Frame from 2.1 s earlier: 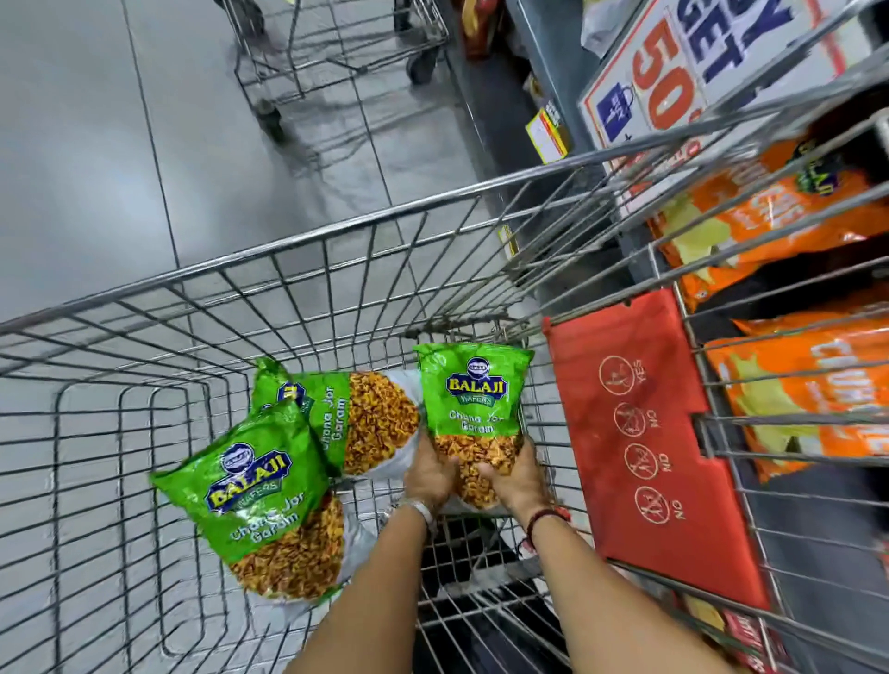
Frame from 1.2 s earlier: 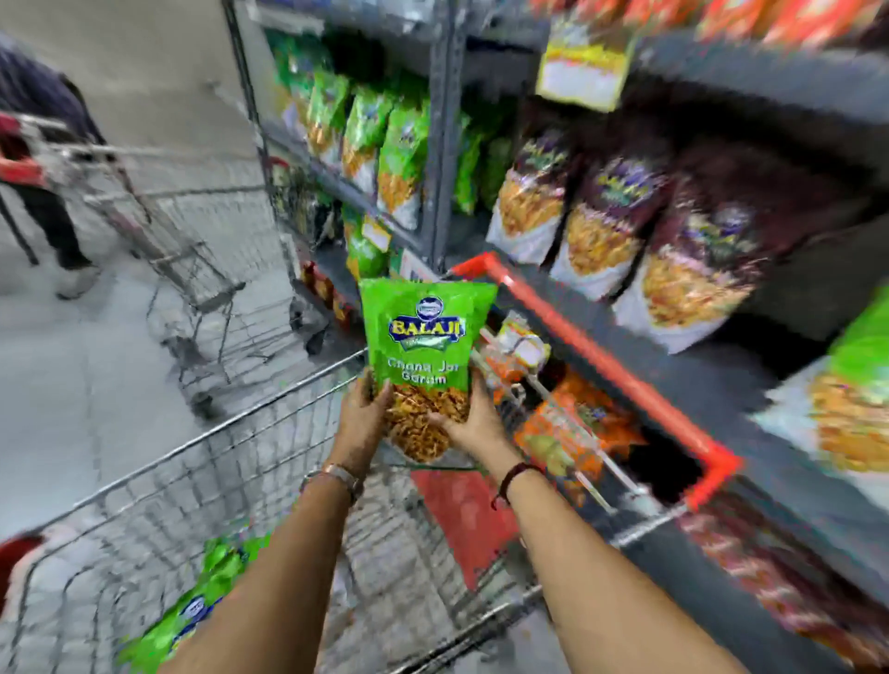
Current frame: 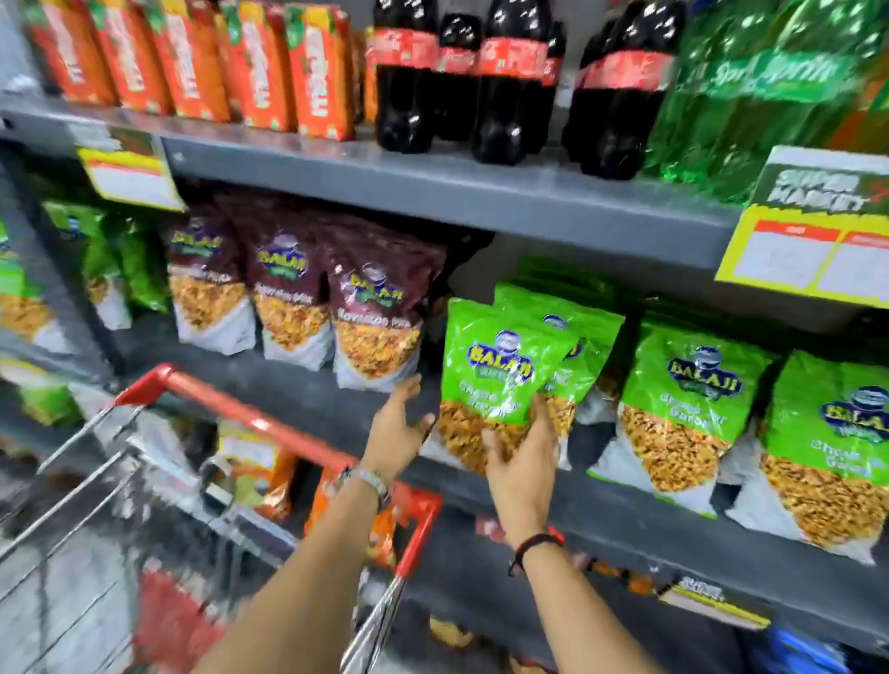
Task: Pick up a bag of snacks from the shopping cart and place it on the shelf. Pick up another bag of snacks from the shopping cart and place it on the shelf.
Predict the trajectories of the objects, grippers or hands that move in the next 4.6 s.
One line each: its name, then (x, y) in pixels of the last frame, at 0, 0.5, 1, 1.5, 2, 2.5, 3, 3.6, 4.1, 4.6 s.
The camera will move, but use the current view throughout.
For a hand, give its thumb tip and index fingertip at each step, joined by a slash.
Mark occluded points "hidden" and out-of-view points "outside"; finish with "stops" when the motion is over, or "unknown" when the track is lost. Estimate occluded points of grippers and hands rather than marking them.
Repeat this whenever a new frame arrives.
green Balaji snack bag: (495, 389) hidden hidden hidden hidden hidden (475, 407) stops
green Balaji snack bag: outside outside outside outside outside outside (3, 654) (644, 454) (620, 434) (622, 438)

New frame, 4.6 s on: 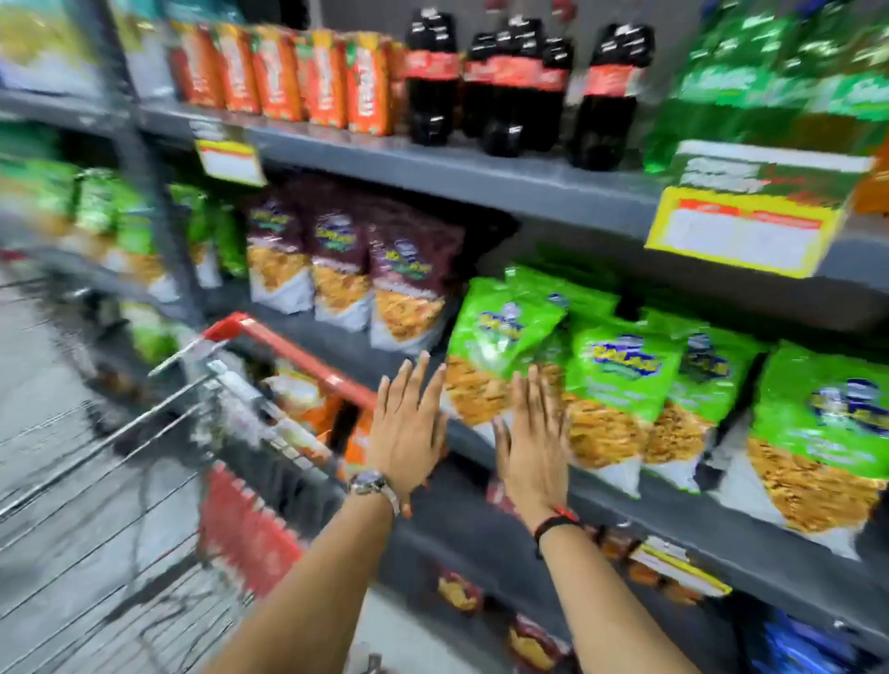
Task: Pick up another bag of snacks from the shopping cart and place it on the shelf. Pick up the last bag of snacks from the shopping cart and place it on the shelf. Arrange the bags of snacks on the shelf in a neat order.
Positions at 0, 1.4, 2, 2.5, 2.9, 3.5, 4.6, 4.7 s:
green Balaji snack bag: hidden outside (74, 552) (487, 353) (759, 414) (775, 451) (844, 486) (844, 486)
left hand: (423, 422)/(419, 378) outside (71, 569)/(52, 548) (476, 372)/(451, 336) (751, 414)/(699, 366) (768, 481)/(687, 456) (616, 423)/(558, 397) (610, 421)/(554, 393)
right hand: (482, 410)/(504, 375) outside (113, 560)/(149, 518) (493, 373)/(529, 342) (754, 429)/(804, 408) (765, 489)/(805, 495) (619, 442)/(652, 432) (600, 443)/(638, 429)

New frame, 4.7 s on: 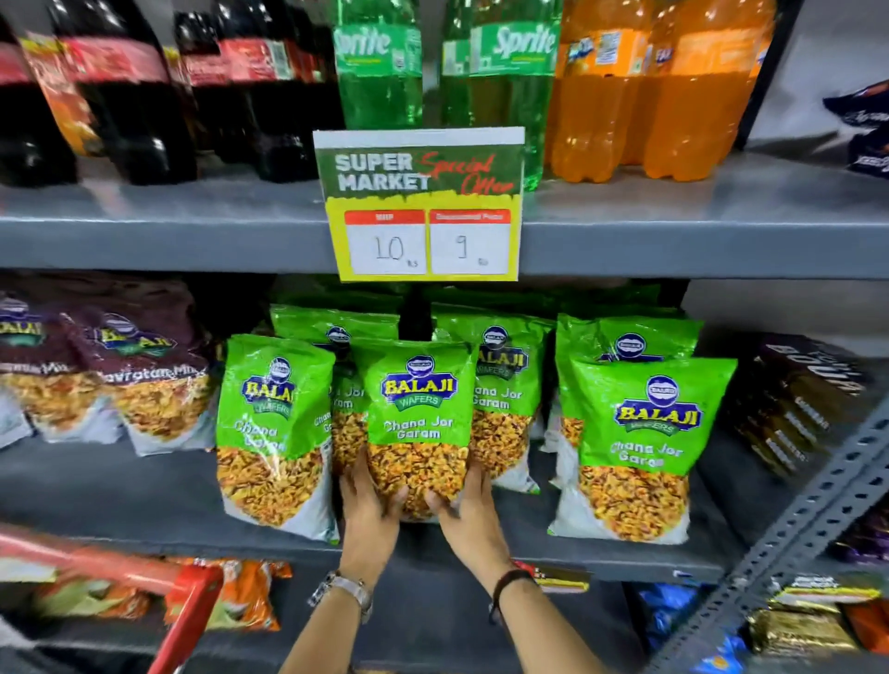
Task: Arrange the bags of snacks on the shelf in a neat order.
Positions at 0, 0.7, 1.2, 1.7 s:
green Balaji snack bag: (415, 427) (475, 422) (477, 431) (482, 435)
left hand: (416, 470)/(363, 447) (464, 491)/(428, 447) (440, 483)/(403, 443) (226, 440)/(202, 444)
right hand: (424, 489)/(462, 451) (488, 493)/(514, 457) (483, 497)/(524, 452) (276, 496)/(326, 447)

